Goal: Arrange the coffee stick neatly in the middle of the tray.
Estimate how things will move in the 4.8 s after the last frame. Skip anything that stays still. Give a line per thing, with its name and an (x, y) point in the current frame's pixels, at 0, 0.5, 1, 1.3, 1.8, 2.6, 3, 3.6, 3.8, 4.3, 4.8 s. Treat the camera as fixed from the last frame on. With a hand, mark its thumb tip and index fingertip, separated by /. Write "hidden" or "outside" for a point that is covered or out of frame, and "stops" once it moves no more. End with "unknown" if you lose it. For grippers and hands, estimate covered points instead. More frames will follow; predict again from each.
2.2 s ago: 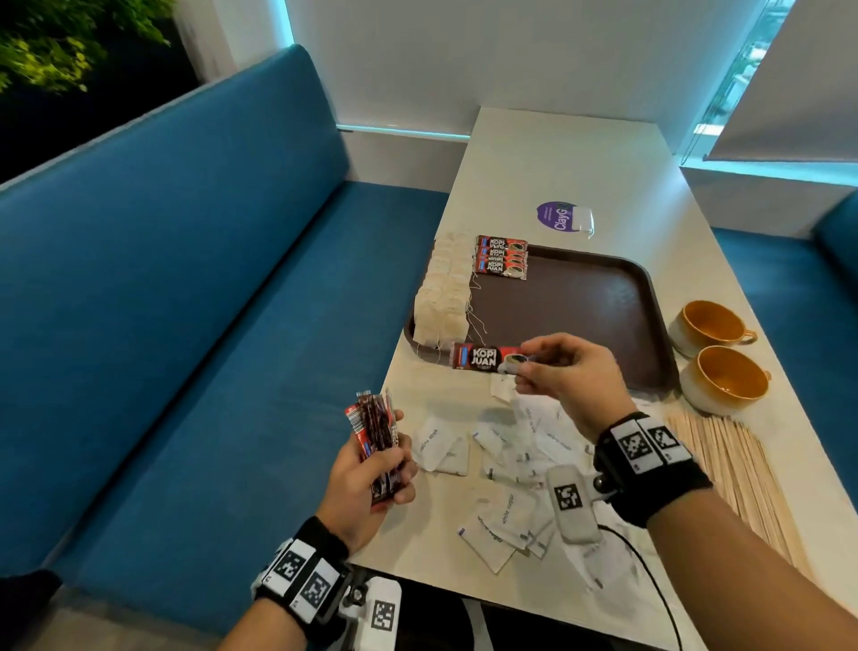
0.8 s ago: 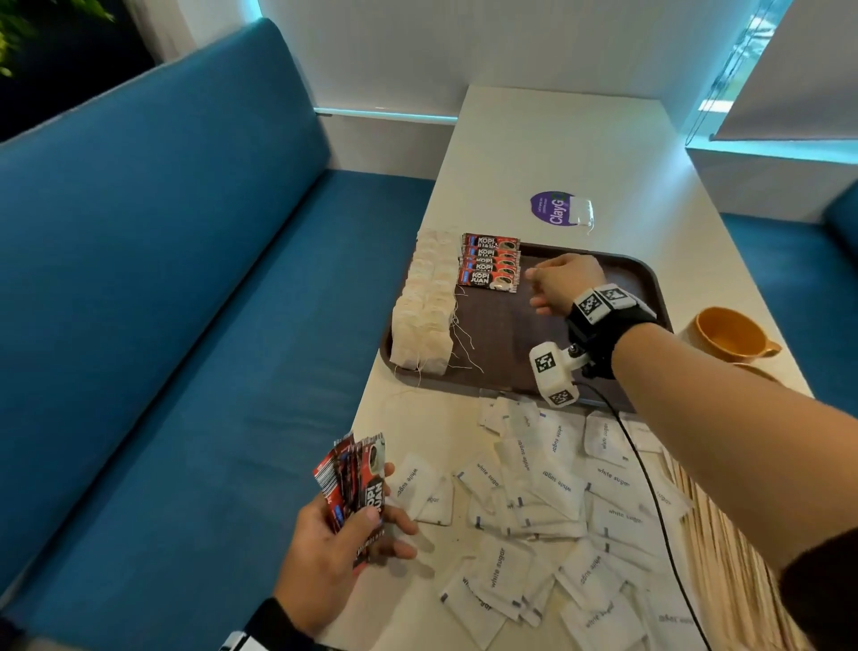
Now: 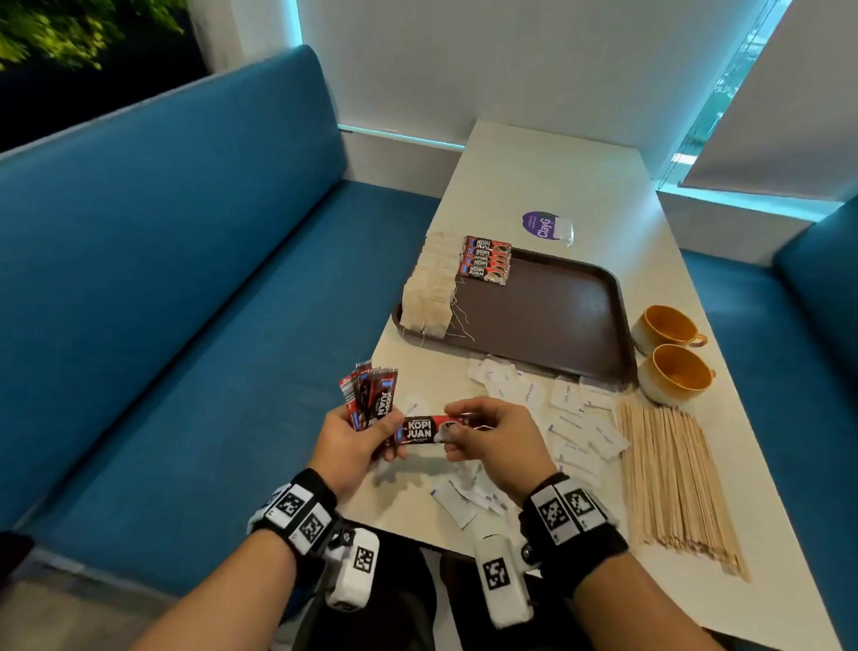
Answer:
Kopi Juan coffee stick: (429, 430) (436, 429) (478, 362) (513, 266) (481, 278) stops
Kopi Juan coffee stick: hidden hidden hidden hidden hidden hidden (416, 392) (436, 422) (466, 449) (431, 435) (447, 394)
left hand: (400, 414)/(395, 419) (403, 420)/(398, 416) (374, 393)/(388, 390) (386, 402)/(400, 403) (380, 402)/(388, 401) (387, 413)/(388, 405) (395, 415)/(395, 409) (399, 409)/(395, 410) (390, 410)/(393, 398) (406, 429)/(399, 409) (393, 407)/(390, 391)
right hand: (449, 432)/(447, 416) (468, 443)/(468, 431) (507, 382)/(513, 360) (528, 278)/(535, 263) (495, 285)/(497, 275) (503, 279)/(510, 270) (484, 324)/(485, 311) (458, 436)/(464, 408) (483, 431)/(483, 423) (427, 429)/(435, 416) (478, 405)/(480, 388)

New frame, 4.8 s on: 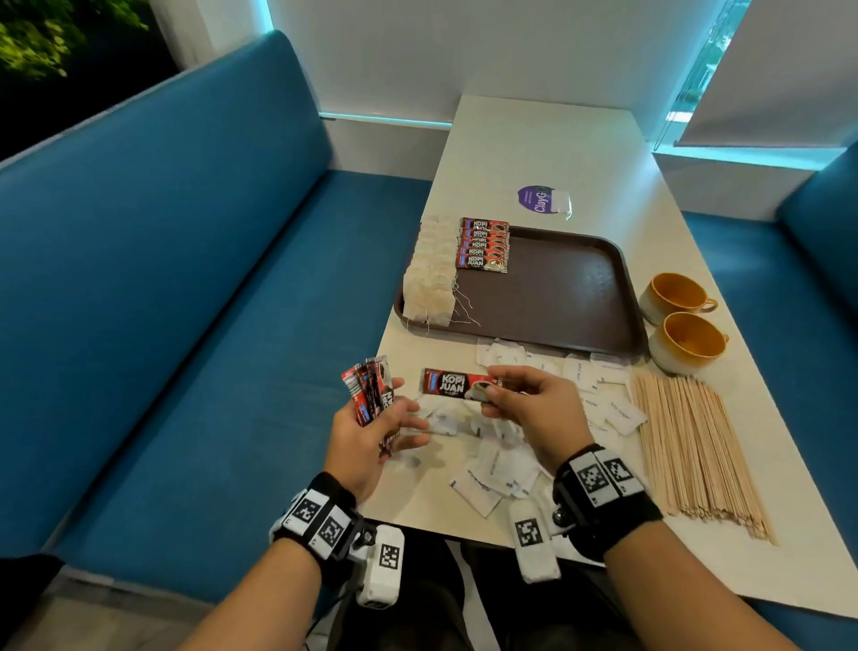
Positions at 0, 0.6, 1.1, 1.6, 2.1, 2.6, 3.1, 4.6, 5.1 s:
Kopi Juan coffee stick: (459, 385) (490, 255) (481, 272) stops
Kopi Juan coffee stick: hidden hidden hidden hidden (431, 395) (440, 416) (461, 389) (480, 278) (481, 278)
left hand: (404, 402)/(399, 386) (396, 409)/(408, 393) (400, 411)/(416, 401) (405, 422)/(411, 404) (402, 411)/(400, 401) (409, 408)/(398, 406) (402, 403)/(397, 392) (409, 405)/(409, 400) (402, 407)/(404, 400)
right hand: (491, 394)/(491, 375) (508, 257)/(514, 251) (495, 278)/(502, 269) (499, 261)/(511, 264) (442, 365)/(436, 330) (461, 427)/(462, 405) (497, 393)/(496, 379) (492, 285)/(502, 276) (488, 295)/(488, 276)

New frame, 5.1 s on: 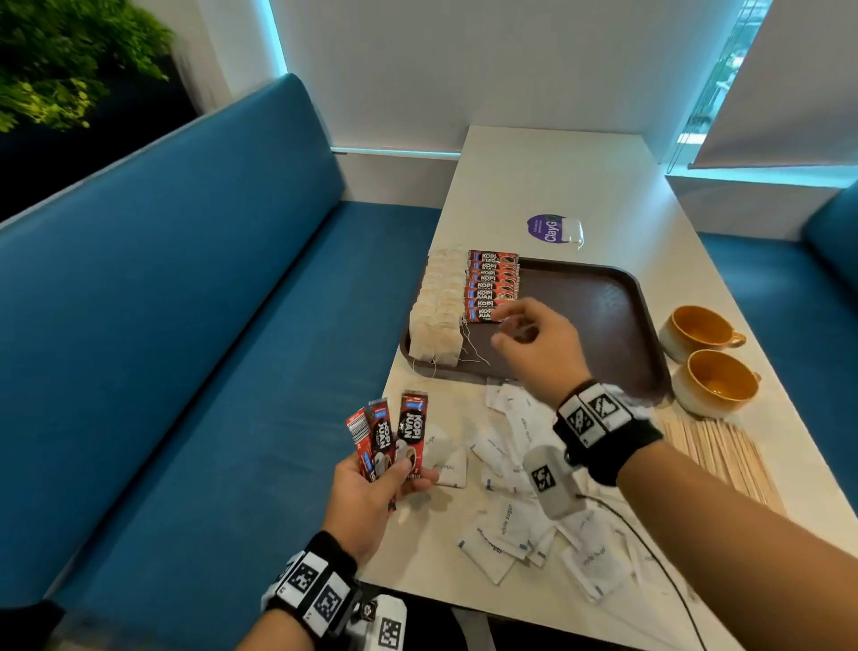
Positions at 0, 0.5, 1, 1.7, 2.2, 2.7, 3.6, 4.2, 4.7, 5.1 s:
bunch of red-black coffee sticks: (379, 438) (378, 444) (379, 456) stops
Kopi Juan coffee stick: (412, 430) (455, 445) (449, 482) (493, 363) (493, 322) (490, 327) (483, 329) (482, 327) (490, 329) (490, 329)
right hand: (495, 338)/(494, 318) (459, 465)/(466, 439) (443, 481)/(451, 463) (522, 373)/(524, 356) (516, 326)/(524, 318) (507, 325)/(518, 331) (490, 341)/(488, 322) (491, 339)/(492, 322) (503, 328)/(519, 298) (505, 332)/(508, 312)

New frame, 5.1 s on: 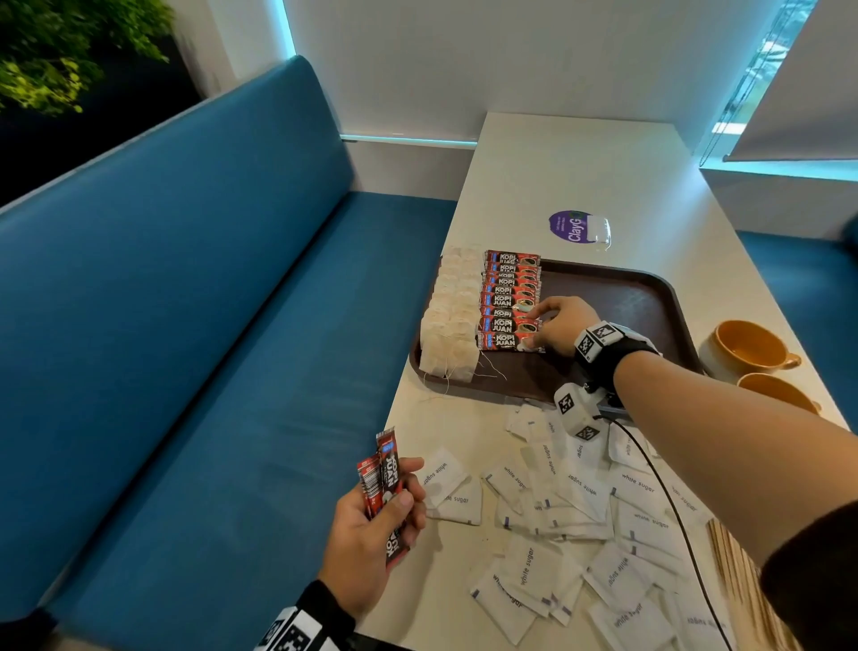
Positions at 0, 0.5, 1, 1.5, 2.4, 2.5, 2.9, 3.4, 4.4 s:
bunch of red-black coffee sticks: (382, 490) (383, 490) (385, 497) (381, 497) (389, 502) (390, 499) (379, 516) (371, 488) (380, 479)
Kopi Juan coffee stick: hidden hidden hidden (456, 498) (457, 521) (453, 511) (491, 456) (518, 338) (510, 344)
left hand: (411, 499)/(422, 471) (409, 498)/(419, 473) (404, 521)/(421, 468) (417, 496)/(420, 485) (434, 501)/(427, 502) (431, 505)/(422, 501) (393, 471)/(421, 515) (391, 494)/(397, 457) (402, 529)/(411, 460)
right hand: (525, 344)/(529, 321) (524, 335)/(529, 321) (544, 311)/(550, 302) (480, 472)/(481, 430) (454, 524)/(452, 488) (456, 517)/(465, 490) (525, 461)/(514, 452) (544, 345)/(539, 331) (534, 344)/(543, 348)

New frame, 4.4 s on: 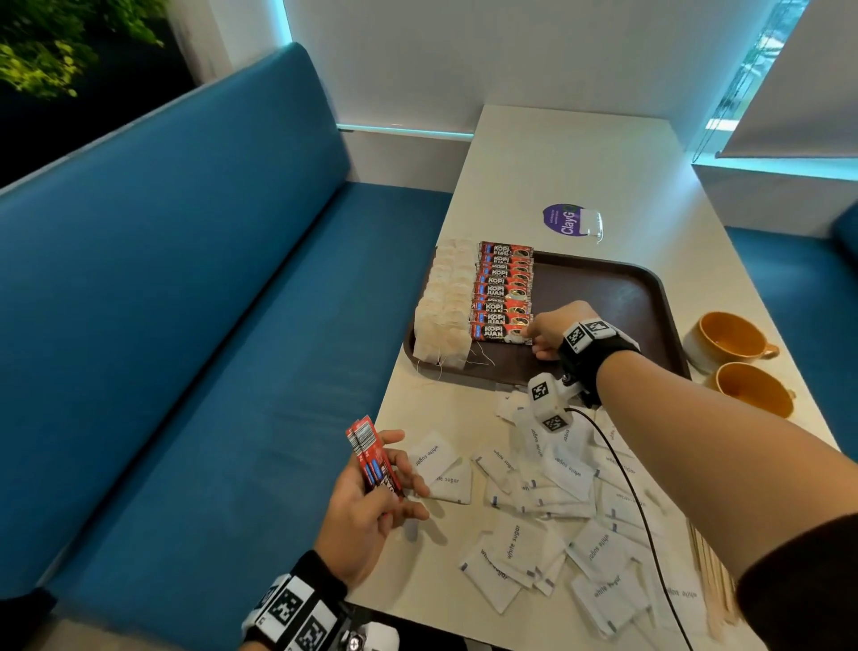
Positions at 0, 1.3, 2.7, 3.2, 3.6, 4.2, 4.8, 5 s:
Kopi Juan coffee stick: hidden (449, 497) (498, 339) stops
Kopi Juan coffee stick: hidden (378, 466) (427, 463) (426, 455) (440, 465) (456, 471) (512, 353) (506, 353)
left hand: (394, 506)/(404, 442) (434, 491)/(425, 479) (417, 482)/(416, 456) (411, 476)/(408, 463) (408, 478)/(404, 463) (433, 488)/(409, 472) (504, 400)/(500, 376) (525, 415)/(507, 365)
right hand: (525, 333)/(534, 337) (481, 517)/(469, 503) (518, 346)/(520, 337) (525, 344)/(529, 338) (515, 329)/(526, 331) (499, 475)/(498, 470) (540, 353)/(543, 356) (532, 356)/(541, 355)

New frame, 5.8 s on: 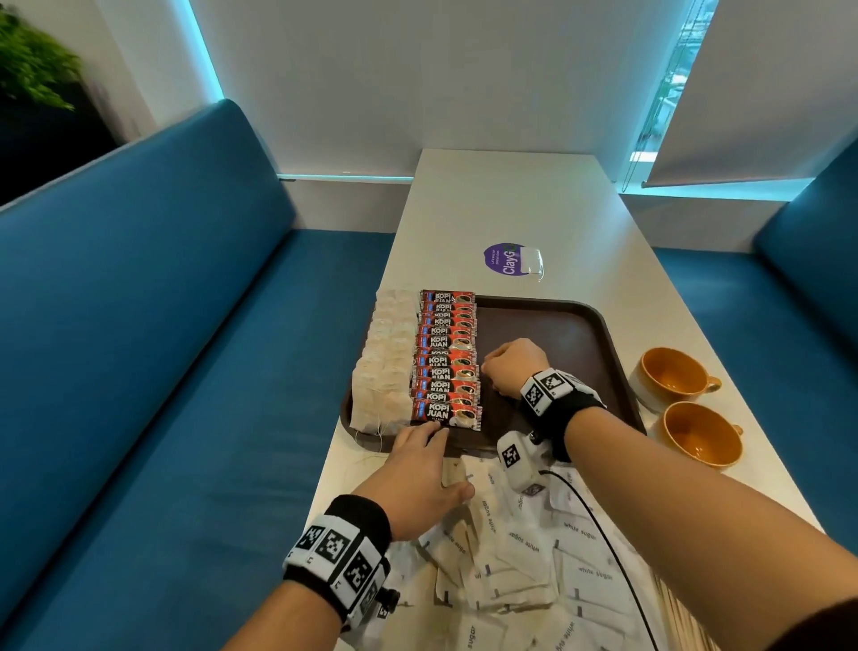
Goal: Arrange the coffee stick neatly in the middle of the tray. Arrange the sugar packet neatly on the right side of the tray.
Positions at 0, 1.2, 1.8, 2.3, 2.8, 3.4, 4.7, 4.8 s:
white sugar packet: outside outside outside outside outside outside (302, 607) (293, 572)
white sugar packet: outside outside outside outside outside (642, 641) (310, 599) (300, 567)
left hand: (472, 480)/(447, 422) (467, 473)/(443, 413) (426, 465)/(438, 439) outside outside/(429, 627) outside (315, 590)/(308, 589) (307, 578)/(309, 546)
right hand: (489, 362)/(483, 369) (471, 315)/(475, 328) (503, 341)/(492, 332) outside/(629, 647) outside outside/(653, 650) outside/(620, 645) outside

